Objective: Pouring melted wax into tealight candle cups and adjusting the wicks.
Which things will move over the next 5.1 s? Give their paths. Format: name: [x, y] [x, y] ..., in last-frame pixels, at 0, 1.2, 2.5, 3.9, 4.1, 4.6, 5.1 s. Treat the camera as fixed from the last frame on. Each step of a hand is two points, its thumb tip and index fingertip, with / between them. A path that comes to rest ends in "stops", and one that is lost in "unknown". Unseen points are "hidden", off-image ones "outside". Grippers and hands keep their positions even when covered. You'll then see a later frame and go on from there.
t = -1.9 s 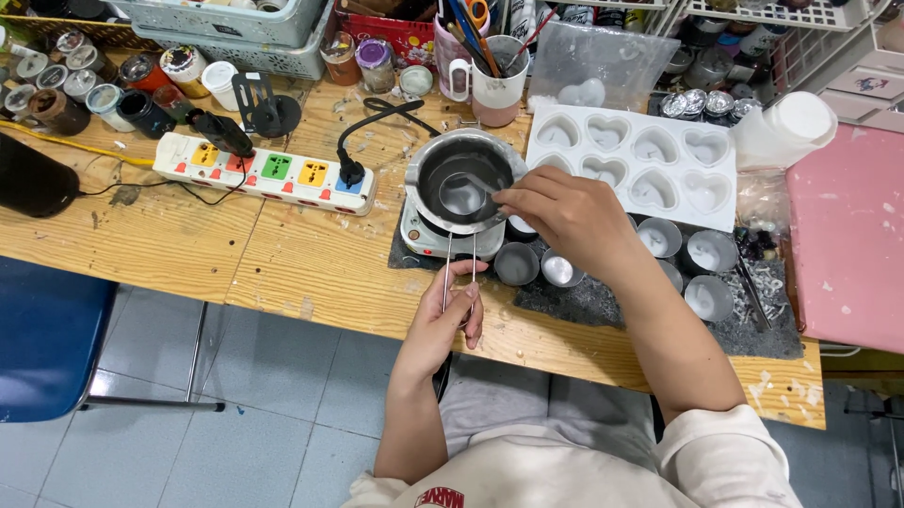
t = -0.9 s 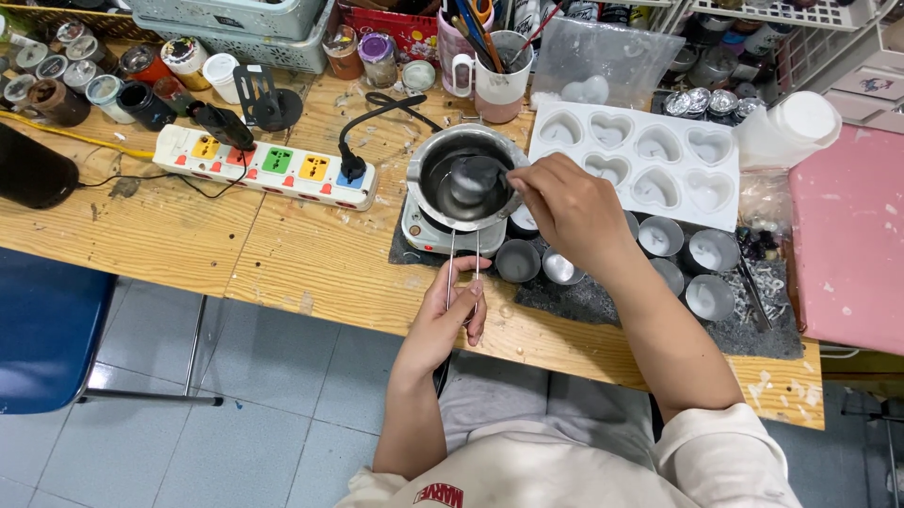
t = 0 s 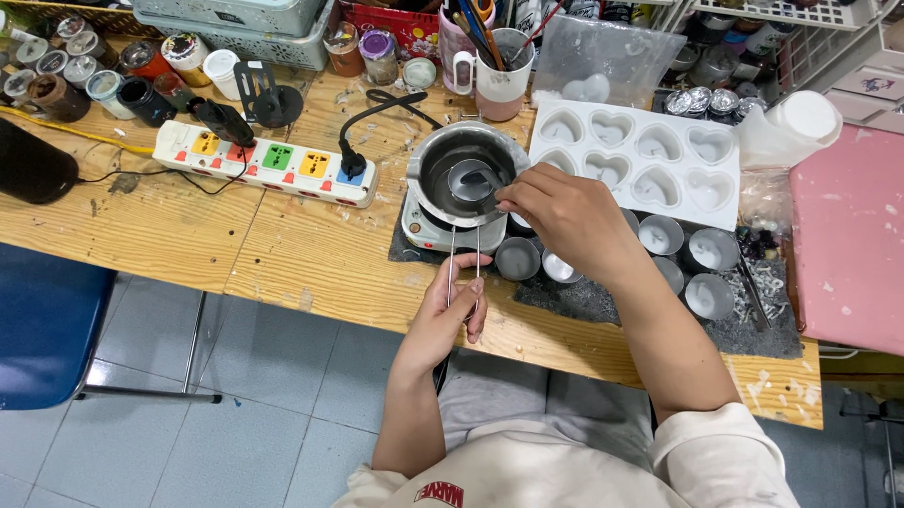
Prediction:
metal spoon: [494, 192] [527, 155] [550, 136] [480, 173] [480, 173] [522, 159] [547, 148]
aluminium tealight cup: [470, 181] [488, 179] [489, 151] [460, 175] [460, 175] [475, 180] [487, 163]
left hand: [481, 281]/[489, 263] [479, 280]/[491, 264] [456, 263]/[484, 254] [478, 277]/[488, 263] [478, 277]/[489, 263] [472, 280]/[484, 275] [470, 276]/[482, 274]
right hand: [505, 211]/[503, 199] [540, 127]/[543, 143] [597, 76]/[588, 99] [489, 179]/[496, 173] [490, 173]/[494, 169] [546, 123]/[545, 143] [593, 101]/[584, 126]

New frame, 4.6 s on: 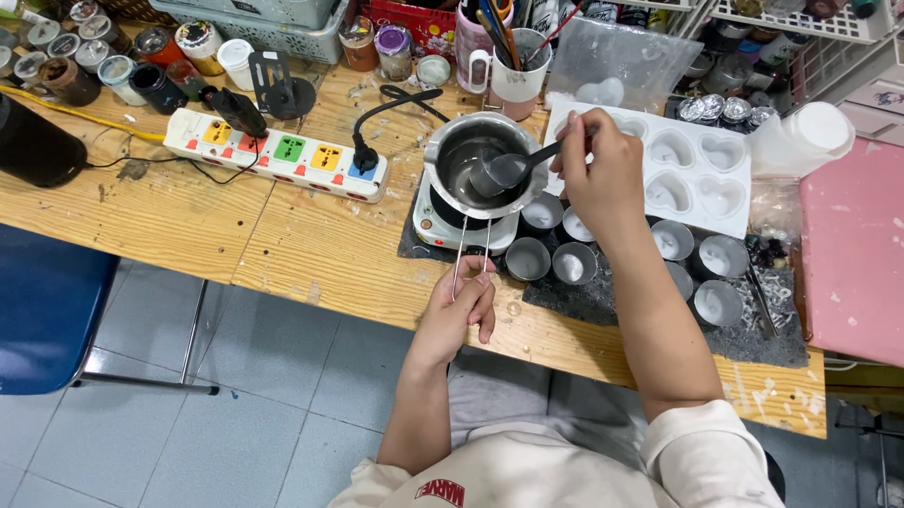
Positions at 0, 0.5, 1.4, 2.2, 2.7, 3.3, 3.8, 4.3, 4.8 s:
metal spoon: [540, 155] [564, 145] [521, 150] [492, 176] [504, 174] [499, 176] [494, 189] [491, 188] [507, 162]
aluminium tealight cup: [492, 175] [504, 158] [479, 174] [472, 167] [482, 167] [476, 171] [472, 184] [464, 175] [471, 172]
right hand: [566, 119]/[563, 140] [614, 100]/[603, 124] [532, 151]/[543, 151] [501, 180]/[508, 173] [510, 180]/[515, 169] [516, 180]/[518, 170] [504, 194]/[507, 182] [500, 187]/[501, 175] [517, 168]/[522, 163]

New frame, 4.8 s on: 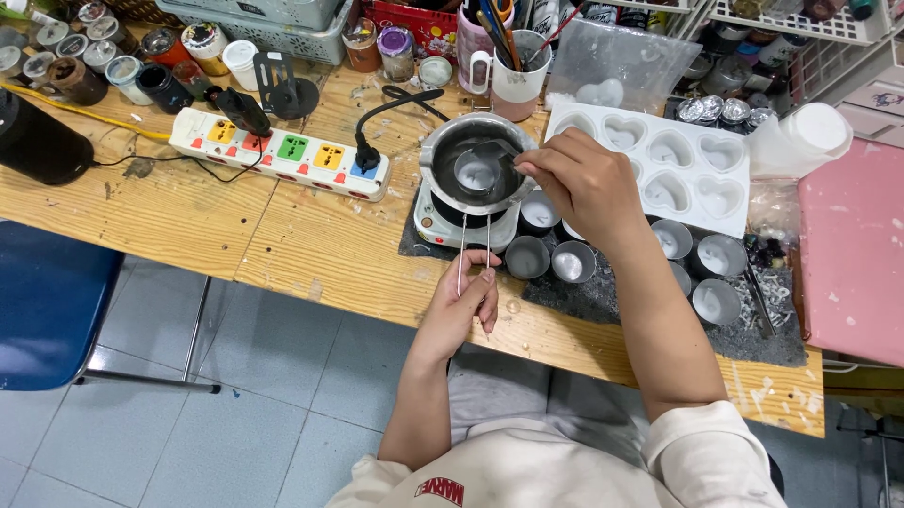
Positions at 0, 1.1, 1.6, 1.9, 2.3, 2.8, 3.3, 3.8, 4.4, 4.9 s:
metal spoon: [510, 161] [495, 182] [495, 180] [492, 171] [495, 180] [493, 172] [504, 174] [497, 188] [506, 171] [497, 173]
right hand: [520, 167]/[525, 162] [502, 190]/[504, 177] [505, 188]/[507, 179] [499, 188]/[504, 180] [505, 191]/[508, 180] [502, 186]/[504, 177] [517, 175]/[517, 169] [502, 188]/[504, 179] [518, 166]/[518, 158] [504, 180]/[508, 171]

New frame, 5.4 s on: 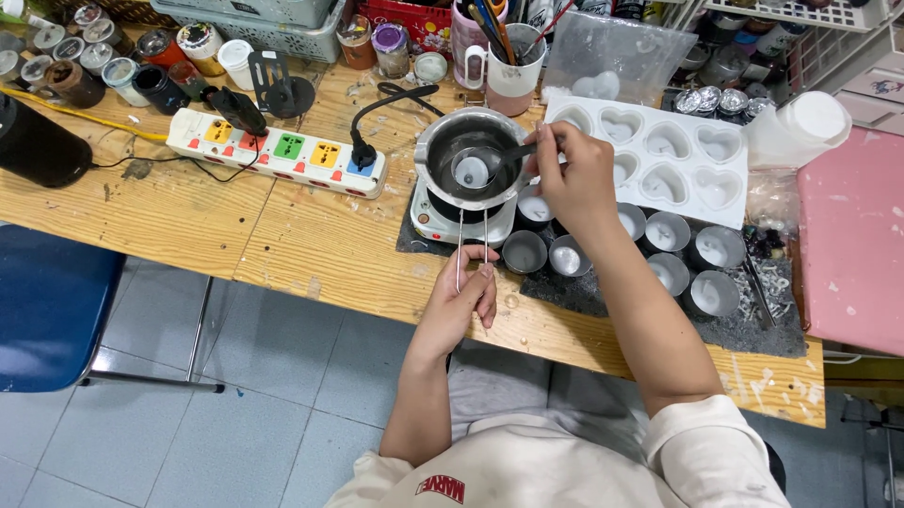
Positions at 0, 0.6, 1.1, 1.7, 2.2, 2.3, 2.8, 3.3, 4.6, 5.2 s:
metal spoon: [525, 150] [530, 142] [513, 145] [509, 171] [518, 152] [520, 148] [537, 135] [539, 177] [624, 243] [624, 243]
aluminium tealight cup: [472, 169] [473, 158] [472, 178] [473, 178] [454, 165] [453, 162] [474, 178] stops
metal tweezers: [759, 292] [759, 292] [759, 292] [759, 292] [759, 292] [759, 292] [759, 292] [759, 292] [768, 295] [799, 243]
round wax piece with wick: [472, 172] [473, 155] [483, 157] [497, 159] [497, 159] [497, 159] [483, 149] [495, 159] [505, 161] [505, 161]
left hand: [490, 266]/[497, 259] [490, 266]/[497, 260] [491, 267]/[496, 260] [492, 270]/[499, 261] [496, 271]/[502, 262] [495, 269]/[500, 262] [493, 269]/[498, 262] [487, 267]/[495, 260] [472, 271]/[496, 261] [469, 269]/[493, 259]
right hand: [536, 132]/[529, 147] [575, 109]/[553, 130] [527, 153]/[528, 146] [523, 157]/[517, 160] [563, 119]/[539, 140] [571, 116]/[547, 135] [591, 101]/[565, 123] [567, 209]/[563, 194] [761, 307]/[779, 308] [783, 248]/[798, 251]

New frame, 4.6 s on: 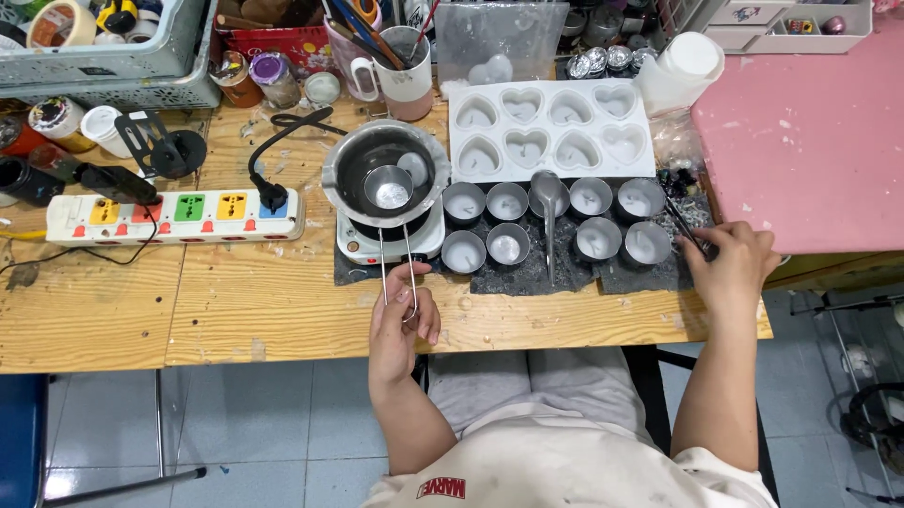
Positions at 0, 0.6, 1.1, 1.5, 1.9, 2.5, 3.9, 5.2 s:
aluminium tealight cup: [388, 188] [388, 188] [388, 188] [388, 184] [390, 173] [402, 145] [418, 145] [470, 153]
metal tweezers: [685, 229] [696, 177] [553, 146] [390, 143] [406, 145] [450, 181] [460, 180] [532, 122]
right hand: [683, 241]/[698, 238] [685, 184]/[697, 183] [537, 151]/[556, 139] [386, 152]/[393, 124] [409, 159]/[404, 137] [452, 168]/[460, 200] [461, 179]/[472, 204] [519, 126]/[536, 112]

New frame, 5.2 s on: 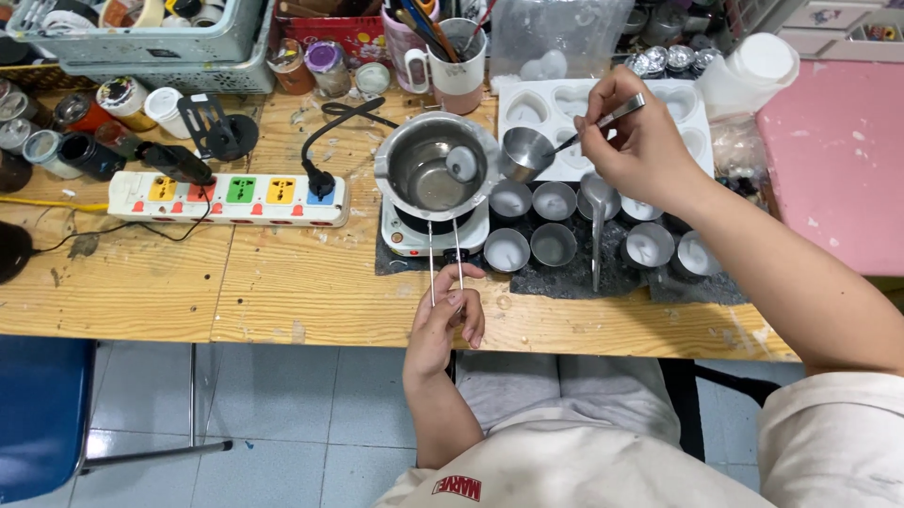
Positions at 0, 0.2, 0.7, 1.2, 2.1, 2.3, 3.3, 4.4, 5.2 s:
aluminium tealight cup: [524, 154] [583, 160] [630, 255] [617, 256] [584, 273] stops
metal tweezers: [596, 126] [654, 137] [693, 244] [655, 254] [664, 223] [651, 222] [633, 268] [518, 175] [462, 156]
right hand: [580, 129]/[599, 115] [639, 136]/[662, 122] [683, 239]/[702, 233] [645, 251]/[660, 247] [642, 225]/[658, 217] [633, 220]/[648, 214] [618, 273]/[628, 258] [522, 179]/[525, 163] [456, 173]/[458, 153]

